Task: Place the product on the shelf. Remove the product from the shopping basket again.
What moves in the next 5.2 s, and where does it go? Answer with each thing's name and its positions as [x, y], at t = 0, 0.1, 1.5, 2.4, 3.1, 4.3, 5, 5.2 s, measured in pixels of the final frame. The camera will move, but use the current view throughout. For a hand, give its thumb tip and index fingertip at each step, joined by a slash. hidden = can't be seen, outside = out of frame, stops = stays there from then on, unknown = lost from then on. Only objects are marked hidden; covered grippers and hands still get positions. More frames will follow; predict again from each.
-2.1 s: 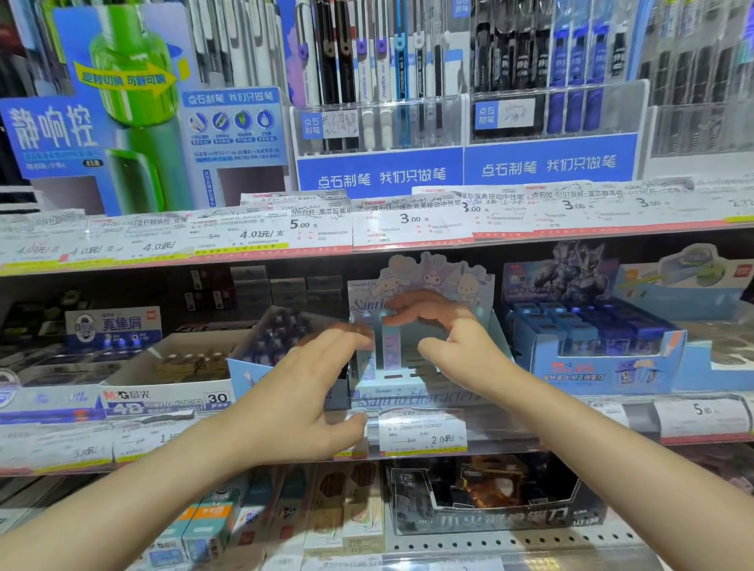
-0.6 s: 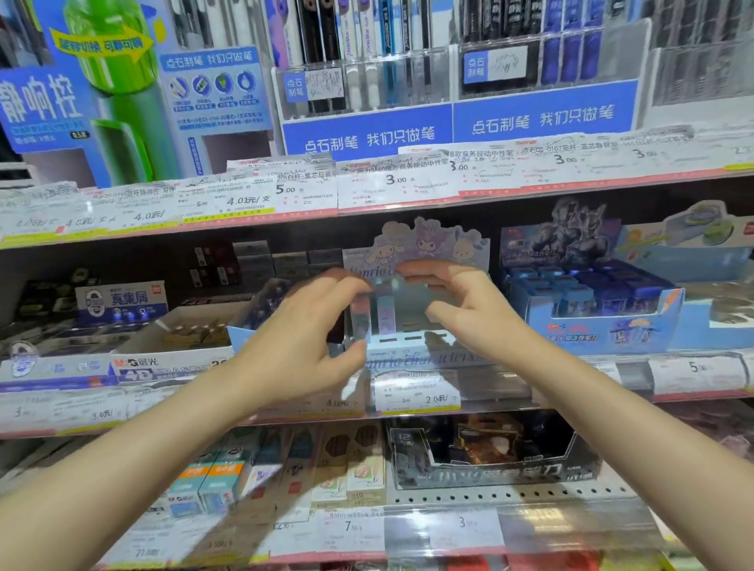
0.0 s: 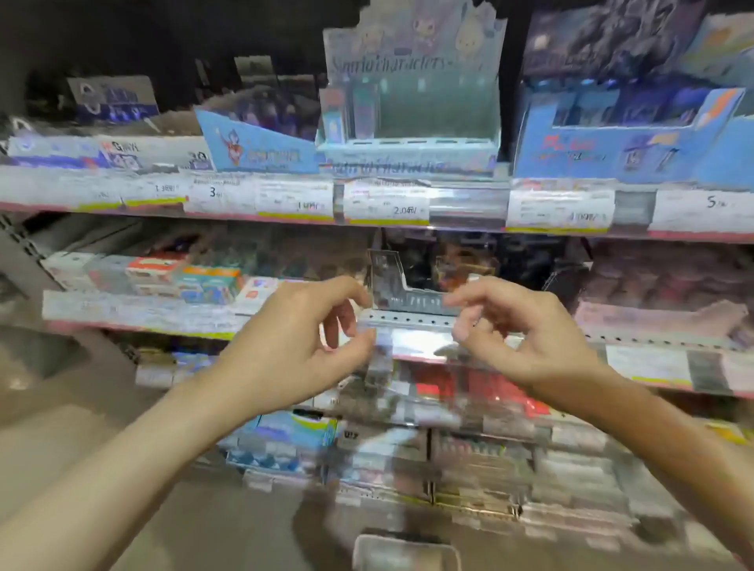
bunch of pastel stick erasers: hidden hidden outside outside outside outside [380, 547] [371, 519]
bunch of pastel stick erasers: hidden hidden outside outside outside outside [406, 546] [399, 528]
left hand: [375, 332]/[375, 316] [366, 384]/[365, 368] outside outside outside outside [386, 552]/[386, 563] [380, 524]/[376, 537]
right hand: [454, 332]/[439, 313] [445, 382]/[432, 368] outside outside outside/[413, 569] outside [397, 558]/[403, 566] [388, 540]/[396, 550]

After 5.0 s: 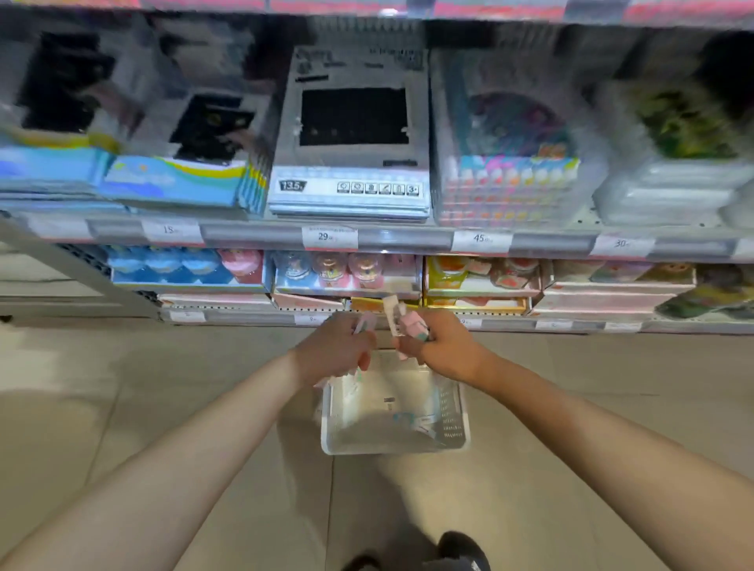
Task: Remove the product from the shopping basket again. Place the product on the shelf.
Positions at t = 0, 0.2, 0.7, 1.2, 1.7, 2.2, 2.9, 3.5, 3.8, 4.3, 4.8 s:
bunch of pastel stick erasers: [360, 330] [337, 244] hidden hidden hidden hidden hidden hidden hidden hidden hidden
bunch of pastel stick erasers: [405, 323] [413, 235] hidden hidden hidden hidden hidden hidden hidden hidden hidden
left hand: [371, 336]/[373, 349] [360, 253]/[354, 268] unknown
right hand: [392, 341]/[404, 349] [384, 272]/[413, 273] unknown

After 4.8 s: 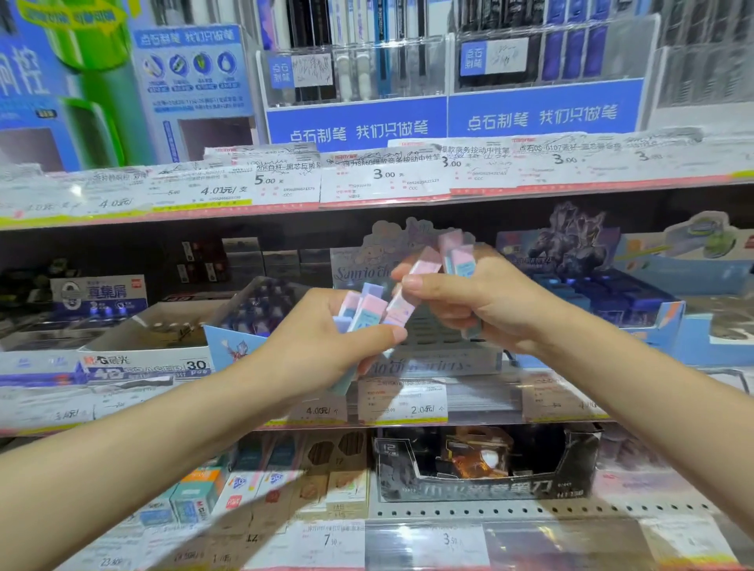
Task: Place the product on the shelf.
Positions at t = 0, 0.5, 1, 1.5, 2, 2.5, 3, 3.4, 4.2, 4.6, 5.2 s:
bunch of pastel stick erasers: [359, 320] [339, 293] [328, 290] [333, 327] [330, 328] [331, 327] [331, 293] [351, 278] [341, 306] [335, 322] [336, 323]
bunch of pastel stick erasers: [458, 260] [457, 294] [455, 250] [418, 261] [413, 274] [412, 271] [419, 283] [425, 317] [442, 265] [427, 268] [425, 271]
pink stick eraser: [410, 294] [400, 318] [428, 299] [399, 290] [397, 301] [398, 300] hidden hidden [396, 304] hidden hidden
blue stick eraser with pink tip: hidden hidden hidden hidden hidden hidden hidden [403, 315] [414, 291] [399, 292] [396, 293]
left hand: [405, 324]/[380, 350] [382, 299]/[376, 321] [367, 297]/[348, 321] [355, 344]/[371, 322] [352, 342]/[385, 292] [358, 350]/[388, 298] [373, 304]/[346, 325] [392, 289]/[373, 314] [347, 327]/[331, 327] [350, 343]/[395, 284] [347, 341]/[394, 285]
right hand: [404, 284]/[400, 288] [418, 347]/[422, 343] [416, 282]/[405, 271] [393, 282]/[403, 267] [401, 282]/[405, 283] [411, 275]/[410, 281] [387, 308]/[400, 307] [379, 334]/[358, 326] [410, 274]/[394, 255] [397, 279]/[391, 264] [394, 282]/[388, 267]

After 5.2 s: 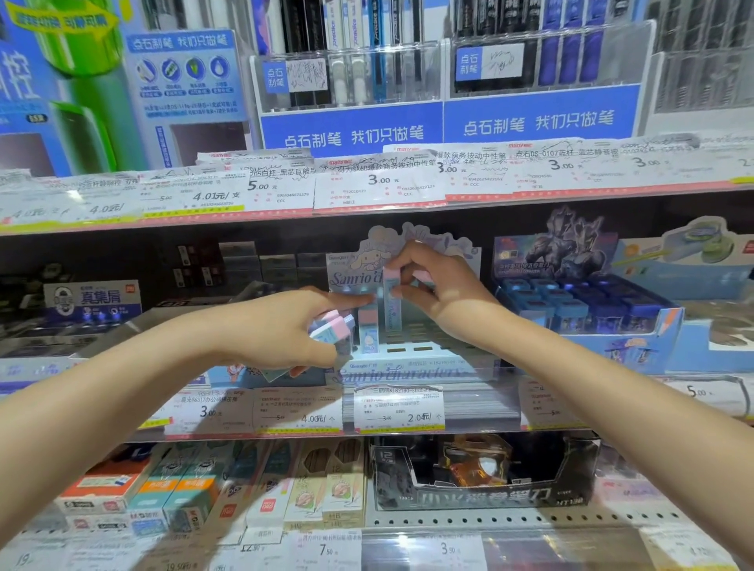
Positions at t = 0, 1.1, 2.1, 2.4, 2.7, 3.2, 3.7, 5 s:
bunch of pastel stick erasers: [331, 330] [339, 297] [341, 308] [335, 330] [335, 327] [331, 324] [340, 314] [336, 326]
blue stick eraser with pink tip: [392, 299] [394, 316] hidden hidden hidden hidden hidden hidden
blue stick eraser with pink tip: hidden [435, 304] [407, 281] [396, 299] [394, 309] [395, 318] hidden hidden
blue stick eraser with pink tip: hidden hidden hidden hidden hidden hidden [356, 305] [397, 301]
left hand: [342, 348]/[391, 292] [370, 311]/[344, 330] [352, 325]/[333, 336] [346, 345]/[375, 311] [346, 346]/[373, 301] [351, 345]/[349, 336] [392, 343]/[377, 348] [355, 344]/[335, 352]
right hand: [390, 288]/[384, 273] [416, 278]/[396, 288] [403, 279]/[406, 245] [391, 294]/[396, 268] [399, 297]/[391, 284] [419, 290]/[388, 294] [354, 311]/[361, 289] [391, 305]/[395, 268]

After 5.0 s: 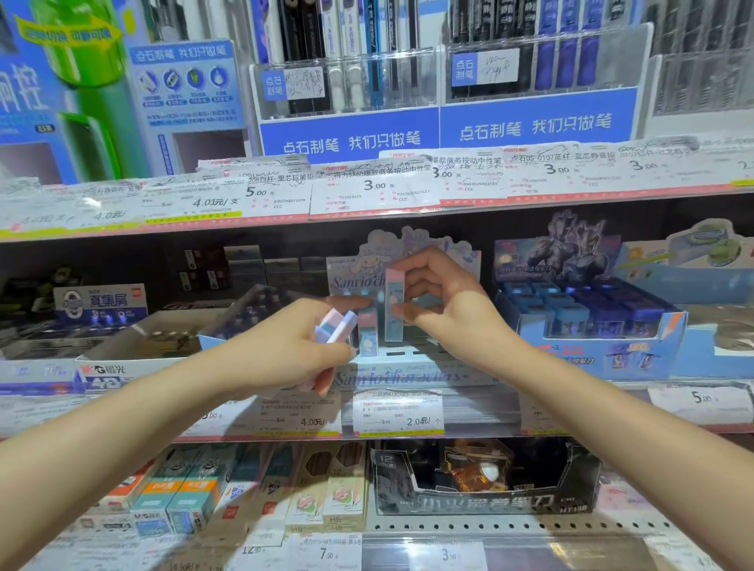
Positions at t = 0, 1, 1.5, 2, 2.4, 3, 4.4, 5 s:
bunch of pastel stick erasers: [335, 330] [326, 316] [310, 295] [329, 291] [344, 316] [339, 314] hidden hidden
blue stick eraser with pink tip: [395, 305] [393, 319] [394, 328] hidden hidden hidden hidden hidden
pink stick eraser with purple tip: hidden hidden [362, 313] [394, 305] [397, 316] [394, 328] [397, 336] [397, 336]
left hand: [353, 347]/[333, 356] [358, 331]/[353, 352] [377, 316]/[354, 323] [375, 302]/[372, 319] [327, 318]/[376, 296] [321, 324]/[368, 314] [412, 308]/[409, 316] [344, 333]/[400, 292]
right hand: [390, 309]/[392, 272] [399, 294]/[376, 281] [378, 286]/[378, 275] [388, 294]/[388, 252] [390, 314]/[390, 284] [407, 282]/[387, 314] [406, 283]/[405, 246] [418, 290]/[406, 271]

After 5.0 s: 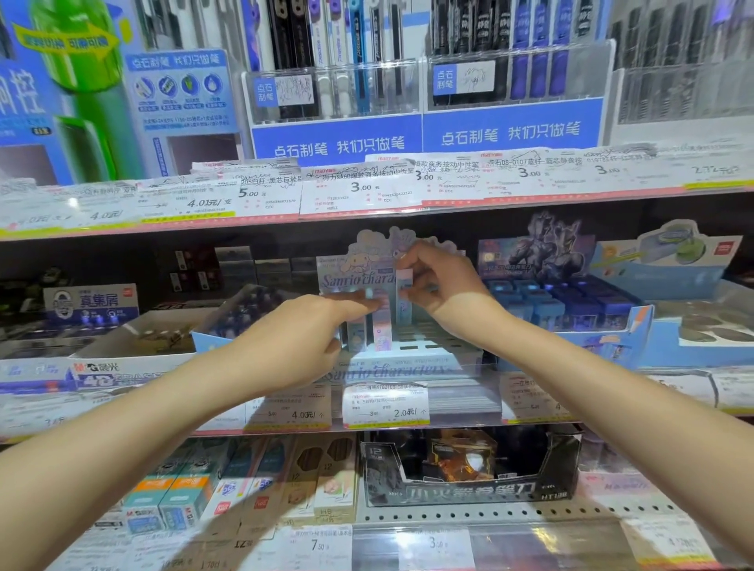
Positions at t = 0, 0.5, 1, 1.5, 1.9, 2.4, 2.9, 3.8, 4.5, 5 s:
pink stick eraser with purple tip: hidden hidden hidden [351, 297] [370, 307] [385, 313] [411, 292] [405, 310] stops
left hand: [334, 328]/[387, 289] [332, 324]/[384, 292] [331, 325]/[389, 297] [364, 341]/[366, 325] [372, 312]/[404, 324] [397, 321]/[392, 316] [383, 384]/[390, 302] [373, 378]/[390, 304] [370, 376]/[389, 307] [369, 372]/[393, 303]
right hand: [405, 287]/[394, 269] [405, 294]/[394, 282] [416, 296]/[397, 281] [352, 291]/[350, 288] [392, 279]/[391, 270] [389, 289]/[375, 264] [411, 276]/[403, 261] [446, 294]/[397, 278] [432, 290]/[408, 281] [438, 282]/[396, 281]

